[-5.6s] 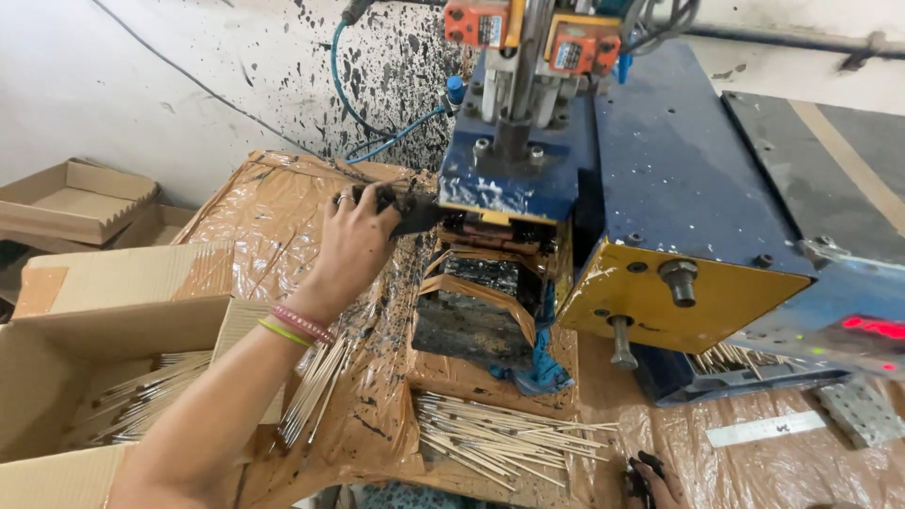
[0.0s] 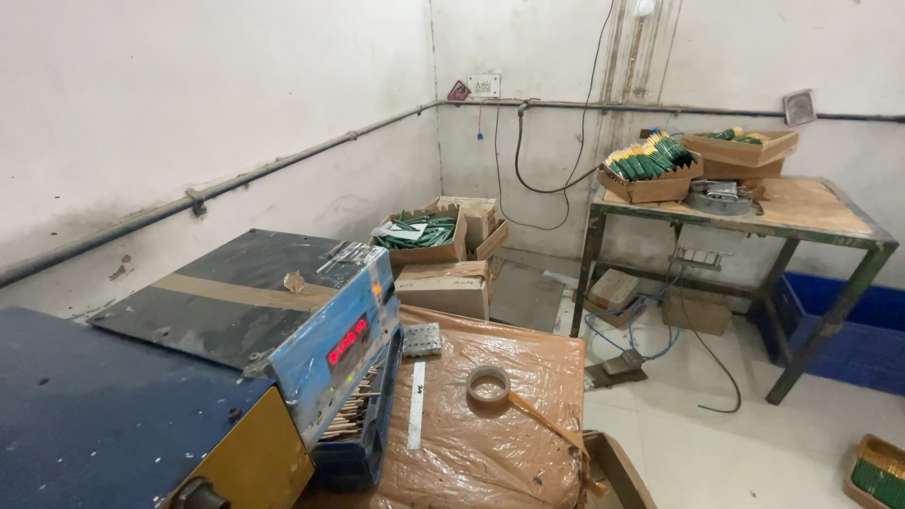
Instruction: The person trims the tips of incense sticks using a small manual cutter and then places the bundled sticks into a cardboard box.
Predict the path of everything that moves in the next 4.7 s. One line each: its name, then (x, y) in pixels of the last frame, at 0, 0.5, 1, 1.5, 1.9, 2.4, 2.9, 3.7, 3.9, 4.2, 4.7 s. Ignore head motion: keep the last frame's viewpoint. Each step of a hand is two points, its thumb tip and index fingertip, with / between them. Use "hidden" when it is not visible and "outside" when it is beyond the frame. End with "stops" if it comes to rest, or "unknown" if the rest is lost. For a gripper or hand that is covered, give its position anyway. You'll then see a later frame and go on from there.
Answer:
small metal cutter blade: hidden hidden hidden hidden (398, 506) hidden hidden outside outside outside outside

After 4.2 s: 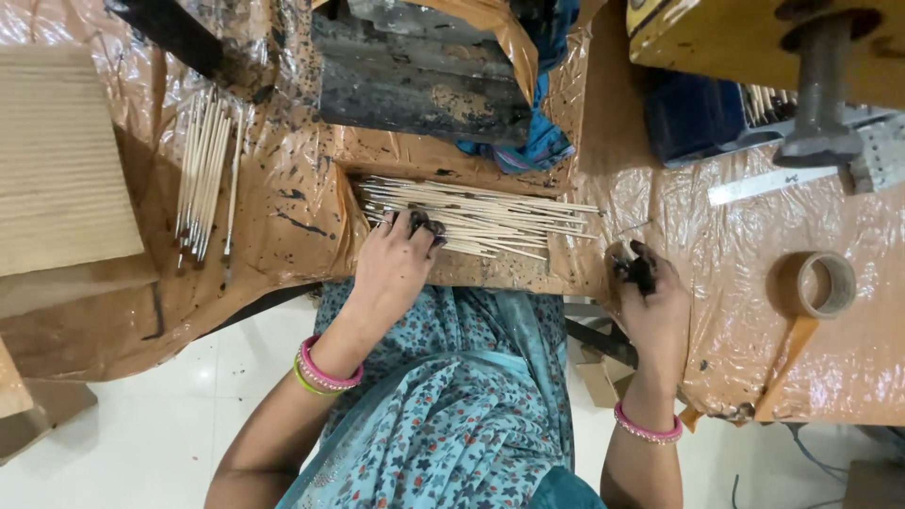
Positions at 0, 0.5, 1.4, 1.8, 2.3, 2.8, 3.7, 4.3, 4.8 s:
small metal cutter blade: (626, 254) (616, 291) (574, 312) (599, 308) (579, 301) (579, 298) (583, 294) (580, 304) (577, 304)
thin wooden stick: (467, 249) (494, 264) (570, 337) (538, 298) (537, 302) (533, 304) (522, 324) (500, 314) (497, 314)
left hand: (433, 249)/(425, 242) (444, 291)/(439, 276) (495, 347)/(500, 342) (490, 347)/(493, 347) (492, 337)/(494, 332) (488, 335)/(490, 331) (463, 341)/(474, 332) (422, 312)/(439, 299) (415, 314)/(435, 301)
right hand: (631, 280)/(640, 247) (613, 310)/(628, 279) (589, 328)/(587, 314) (604, 325)/(608, 310) (580, 325)/(587, 301) (578, 309)/(582, 289) (590, 313)/(599, 294) (587, 323)/(597, 303) (585, 324)/(594, 303)

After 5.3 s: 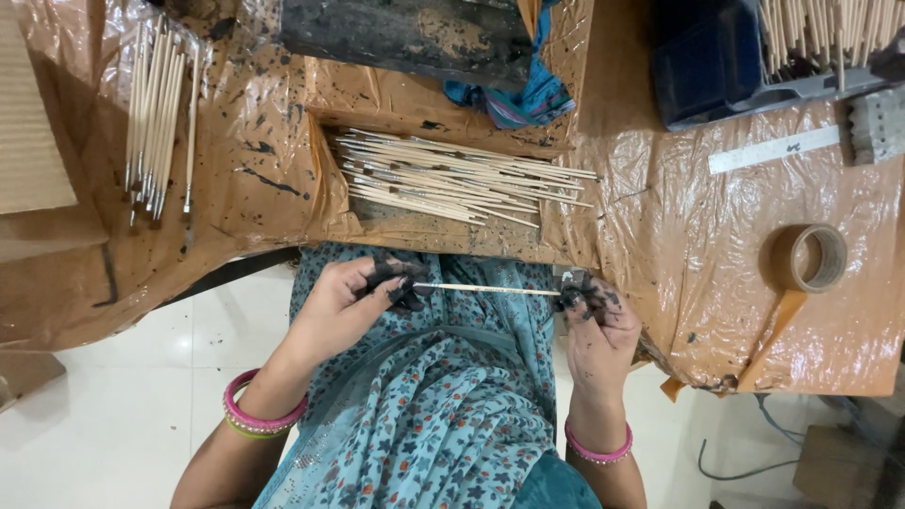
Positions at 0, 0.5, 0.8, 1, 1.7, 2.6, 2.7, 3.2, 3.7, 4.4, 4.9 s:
small metal cutter blade: (570, 280) (565, 279) (572, 280) (571, 280) (638, 268) hidden hidden hidden (565, 285) (564, 287) (525, 302)
thin wooden stick: (485, 288) (488, 289) (493, 289) (491, 290) (562, 254) hidden hidden hidden hidden hidden hidden
thin wooden stick: hidden hidden hidden hidden hidden hidden hidden hidden (540, 291) (546, 281) (547, 272)
left hand: (399, 284)/(412, 275) (398, 292)/(414, 278) (399, 282)/(421, 277) (400, 291)/(419, 277) (387, 268)/(403, 249) (384, 221)/(392, 211) (388, 217)/(395, 208) (403, 202)/(404, 184) (493, 315)/(484, 309) (501, 309)/(492, 312) (500, 305)/(492, 308)
right hand: (576, 302)/(587, 282) (584, 303)/(592, 282) (586, 303)/(598, 285) (584, 304)/(594, 284) (641, 284)/(656, 268) (734, 198)/(730, 189) (700, 226)/(689, 227) (623, 264)/(633, 253) (575, 290)/(577, 281) (578, 299)/(581, 277) (523, 326)/(522, 301)

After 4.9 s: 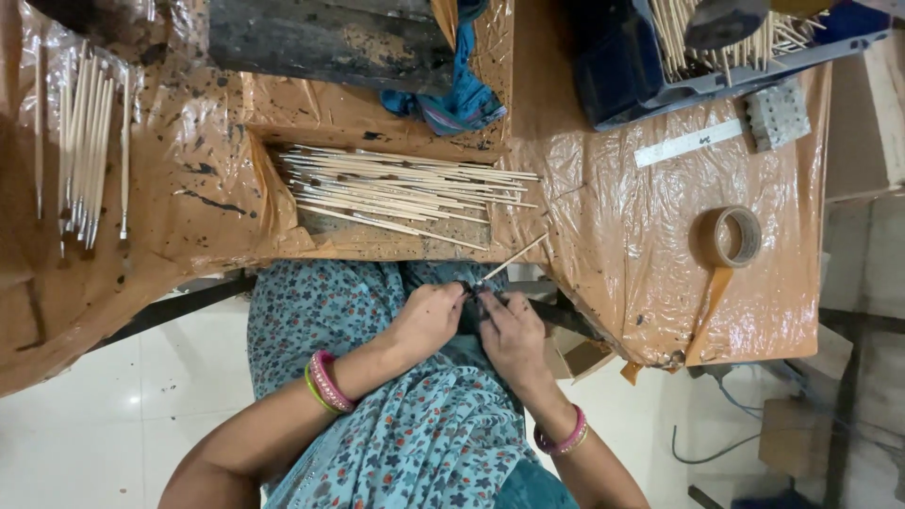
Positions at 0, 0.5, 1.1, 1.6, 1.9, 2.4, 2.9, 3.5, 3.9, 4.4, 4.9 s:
small metal cutter blade: (488, 293) (508, 272) (488, 281) (489, 267) (479, 275) (496, 264) (495, 270) (482, 279) (505, 266) (489, 284) (507, 257)
thin wooden stick: (508, 262) (499, 261) (501, 251) stops
left hand: (464, 298)/(457, 302) (463, 293)/(456, 298) (457, 291)/(451, 295) (449, 296)/(453, 288) (449, 290)/(452, 283) (457, 277)/(456, 282) (459, 283)/(458, 285) (462, 283)/(457, 287) (468, 274)/(463, 282) (467, 278)/(462, 281) (456, 285)/(458, 283)
right hand: (488, 317)/(485, 292) (522, 278)/(520, 256) (494, 297)/(489, 271) (496, 287)/(495, 260) (484, 293)/(479, 265) (496, 278)/(497, 251) (496, 283)/(492, 262) (491, 294)/(486, 271) (509, 289)/(504, 265) (491, 298)/(490, 278) (509, 269)/(508, 245)

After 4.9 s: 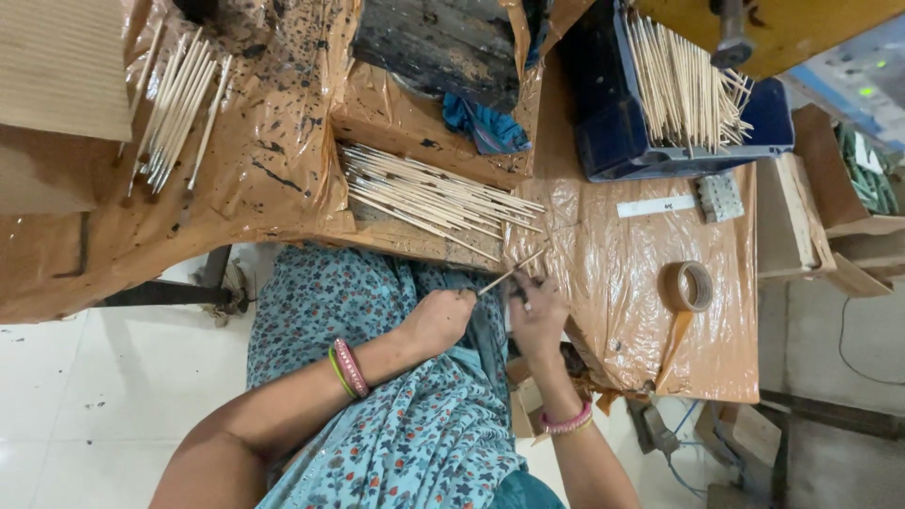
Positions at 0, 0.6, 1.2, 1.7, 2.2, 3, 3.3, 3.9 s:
small metal cutter blade: (515, 283) (506, 294) (520, 289) (522, 289) (493, 302) (562, 229) (522, 244) (513, 269)
thin wooden stick: (508, 274) (508, 277) (508, 285) (507, 285) (512, 279) (495, 272) (492, 248) (485, 192)
left hand: (464, 305)/(464, 304) (460, 310)/(463, 302) (470, 304)/(464, 308) (472, 297)/(469, 311) (473, 297)/(466, 301) (474, 301)/(454, 298) (389, 217)/(386, 212) (476, 232)/(484, 227)
right hand: (515, 294)/(517, 273) (500, 304)/(503, 284) (515, 299)/(516, 281) (515, 296)/(514, 278) (490, 317)/(490, 296) (555, 244)/(554, 236) (532, 267)/(532, 255) (522, 287)/(523, 272)

